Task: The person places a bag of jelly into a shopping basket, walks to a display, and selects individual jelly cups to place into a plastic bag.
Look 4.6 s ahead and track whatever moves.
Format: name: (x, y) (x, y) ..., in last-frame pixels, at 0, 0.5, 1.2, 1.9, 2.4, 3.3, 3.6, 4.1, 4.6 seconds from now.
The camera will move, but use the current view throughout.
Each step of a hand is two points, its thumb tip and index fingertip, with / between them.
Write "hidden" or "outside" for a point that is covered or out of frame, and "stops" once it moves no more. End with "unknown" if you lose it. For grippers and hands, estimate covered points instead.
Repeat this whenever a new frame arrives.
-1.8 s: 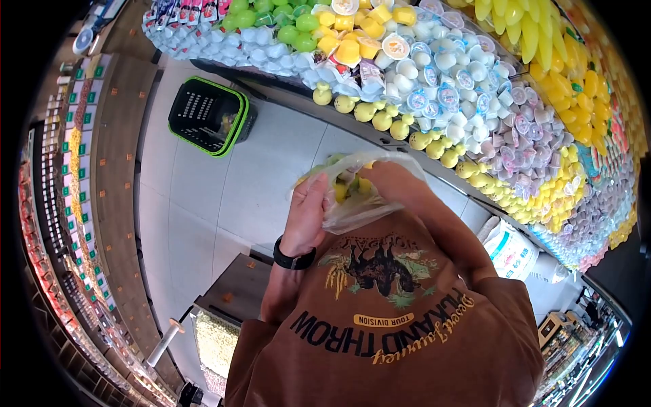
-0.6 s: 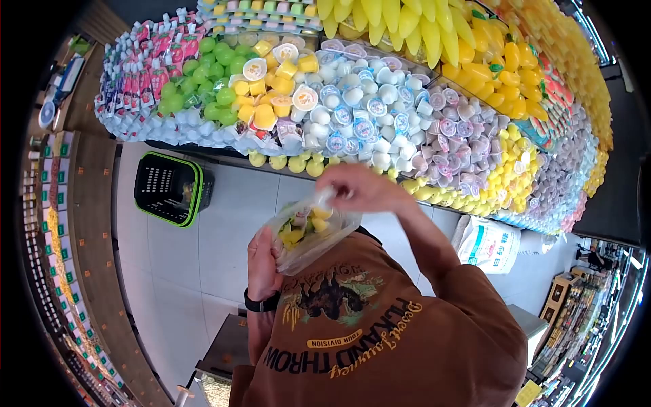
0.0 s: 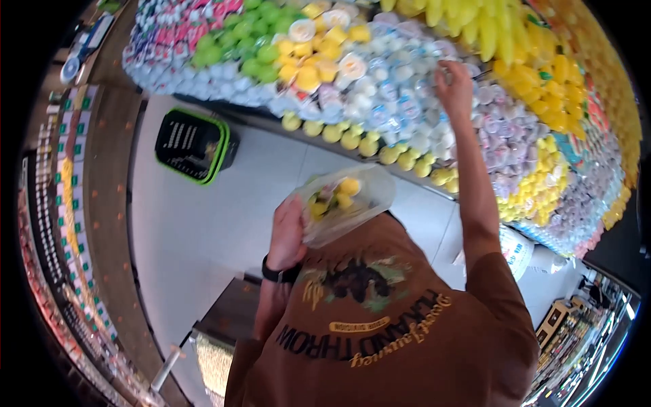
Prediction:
clear plastic bag of jellies: (341, 203) (340, 205) (333, 209) (307, 207) (278, 205) (291, 209) (316, 211) (328, 212) (333, 206)
round green jelly: hidden hidden hidden (315, 195) (251, 22) hidden hidden hidden hidden
yellow pudding cup: (350, 186) (353, 185) hidden hidden (282, 186) hidden hidden hidden (339, 187)
left hand: (298, 194)/(307, 205) (292, 193)/(305, 195) (286, 199)/(299, 204) (271, 194)/(286, 192) (248, 200)/(258, 202) (260, 200)/(275, 199) (278, 195)/(294, 195) (291, 197)/(304, 198) (288, 194)/(299, 200)
right hand: (439, 73)/(442, 65) (366, 172)/(361, 166) (312, 202)/(305, 196) (322, 204)/(312, 180) (264, 34)/(257, 18) (298, 197)/(290, 192) (317, 208)/(312, 203) (311, 211)/(314, 214) (438, 145)/(420, 134)

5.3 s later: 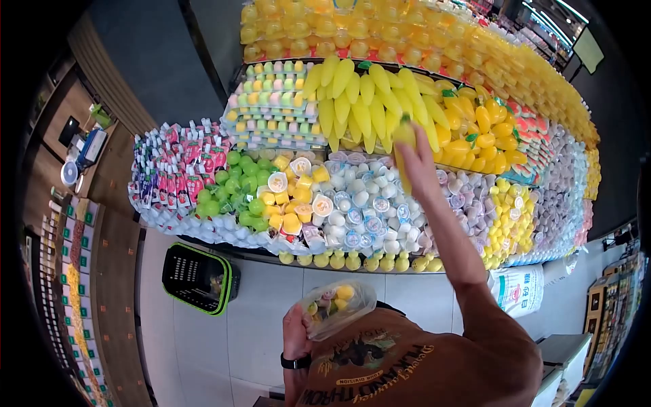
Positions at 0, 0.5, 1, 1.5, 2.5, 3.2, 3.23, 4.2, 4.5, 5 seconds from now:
clear plastic bag of jellies: (336, 307) (325, 309) (316, 310) (330, 312) (312, 311) (300, 312) (302, 312) (328, 316) (328, 317) (339, 313)
long yellow corn-shaped jelly: (405, 151) (363, 81) hidden hidden hidden hidden hidden hidden hidden hidden
round green jelly: hidden hidden hidden hidden (293, 258) (258, 187) (258, 187) hidden hidden hidden
yellow pudding cup: (345, 292) (330, 297) (323, 292) (342, 288) (314, 299) (299, 301) (301, 301) hidden hidden hidden
left hand: (298, 303)/(309, 307) (289, 312)/(301, 308) (285, 308)/(294, 311) (295, 306)/(304, 312) (282, 311)/(291, 308) (273, 315)/(280, 316) (273, 315)/(280, 317) (299, 312)/(309, 312) (304, 311)/(314, 312) (307, 308)/(318, 306)
right hand: (397, 141)/(403, 124) (356, 76)/(364, 67) (341, 294)/(334, 291) (328, 313)/(321, 308) (303, 254)/(299, 249) (268, 188)/(268, 178) (269, 190)/(269, 177) (319, 304)/(318, 304) (325, 305)/(319, 303) (332, 314)/(328, 302)

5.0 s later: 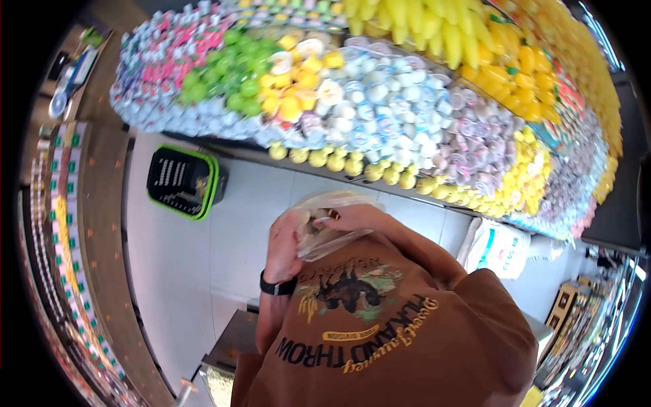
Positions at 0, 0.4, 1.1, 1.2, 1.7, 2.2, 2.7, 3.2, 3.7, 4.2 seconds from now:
clear plastic bag of jellies: (332, 224) (346, 218) (351, 217) (352, 218) (352, 220) (351, 217) (344, 221) (329, 225) (310, 227) (305, 230)
purple jelly cup: hidden (427, 154) (507, 161) (500, 161) (485, 150) (489, 150) hidden hidden hidden hidden
yellow pudding cup: hidden (357, 199) (362, 199) (363, 199) (366, 202) (366, 200) (355, 202) (337, 210) (321, 217) (292, 87)
left hand: (294, 212)/(308, 211) (299, 207)/(306, 218) (304, 204)/(307, 220) (305, 204)/(308, 219) (309, 206)/(312, 220) (310, 206)/(317, 216) (302, 210)/(314, 214) (298, 215)/(309, 218) (279, 216)/(291, 218) (268, 224)/(279, 227)
right hand: (323, 224)/(319, 208) (425, 158)/(428, 147) (502, 156)/(504, 154) (494, 157)/(496, 156) (481, 151)/(489, 147) (493, 150)/(496, 147) (423, 179)/(421, 174) (332, 207)/(326, 208) (328, 218)/(325, 210) (294, 91)/(292, 80)

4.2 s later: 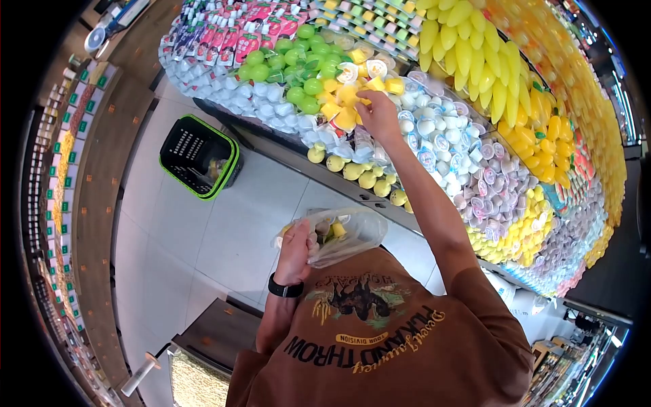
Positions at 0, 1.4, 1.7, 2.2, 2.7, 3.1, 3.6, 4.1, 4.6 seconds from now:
clear plastic bag of jellies: (341, 235) (365, 238) (363, 241) (357, 238) (361, 241) (368, 237) (342, 238) (346, 240) (360, 244)
yellow pudding cup: hidden hidden hidden (366, 228) (363, 232) (388, 165) (366, 80) hidden hidden
left hand: (305, 221)/(315, 227) (330, 220)/(339, 226) (331, 220)/(337, 232) (328, 218)/(336, 227) (333, 220)/(343, 226) (334, 219)/(338, 231) (310, 227)/(319, 233) (310, 218)/(316, 229) (328, 218)/(334, 228)
right hand: (360, 105)/(362, 94) (338, 222)/(333, 226) (330, 230)/(321, 233) (372, 239)/(357, 218) (371, 240)/(358, 221) (391, 173)/(386, 151) (368, 83)/(370, 64) (376, 218)/(370, 213) (324, 242)/(321, 235)

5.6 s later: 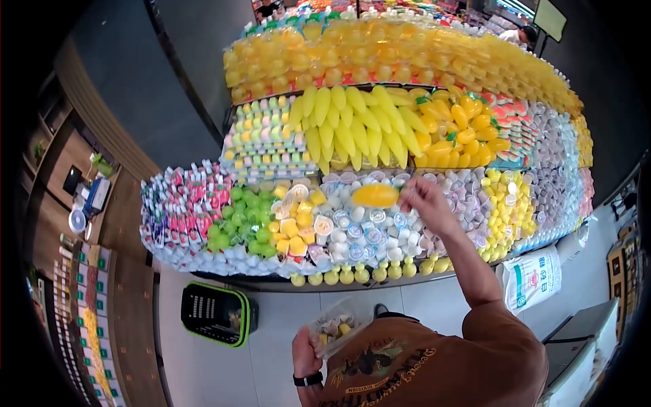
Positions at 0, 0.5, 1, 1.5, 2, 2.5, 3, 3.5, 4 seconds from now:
clear plastic bag of jellies: (339, 326) (339, 324) (345, 318) (351, 315) (352, 320) (345, 320) (356, 318) (361, 316) (366, 316)
orange mango-shaped jelly: (375, 195) (439, 87) hidden hidden hidden hidden hidden hidden hidden
left hand: (304, 329)/(311, 337) (304, 330)/(313, 336) (309, 324)/(320, 323) (320, 310)/(329, 315) (325, 315)/(333, 320) (317, 320)/(326, 324) (325, 315)/(335, 315) (325, 318)/(335, 319) (333, 316)/(341, 320)
right hand: (405, 192)/(405, 196) (449, 94)/(449, 93) (435, 138)/(436, 129) (366, 305)/(361, 304) (351, 321)/(342, 321) (339, 320)/(330, 320) (356, 320)/(354, 313) (471, 194)/(478, 193) (495, 189)/(497, 188)

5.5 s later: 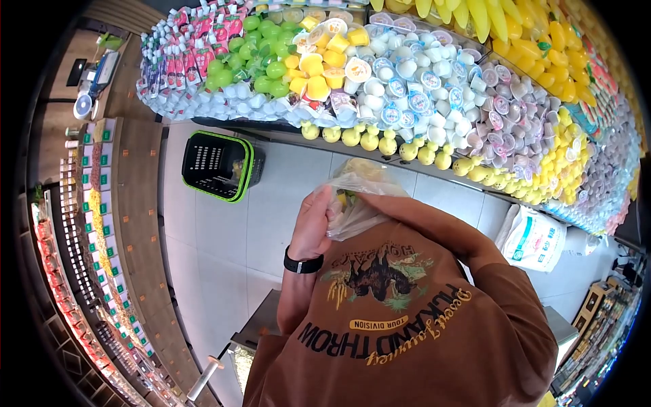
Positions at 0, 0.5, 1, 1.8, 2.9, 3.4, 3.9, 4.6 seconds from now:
white jelly cup with blue lid: hidden hidden (366, 193) (401, 38) hidden hidden hidden hidden
left hand: (326, 188)/(338, 191) (328, 192)/(341, 192) (321, 193)/(333, 194) (318, 199)/(330, 202) (316, 198)/(326, 201) (324, 199)/(337, 201) stops
right hand: (353, 186)/(346, 181) (344, 192)/(345, 189) (368, 197)/(360, 181) (410, 48)/(407, 37) (369, 197)/(361, 194) (353, 194)/(342, 188) (345, 192)/(341, 192) (344, 198)/(341, 196)

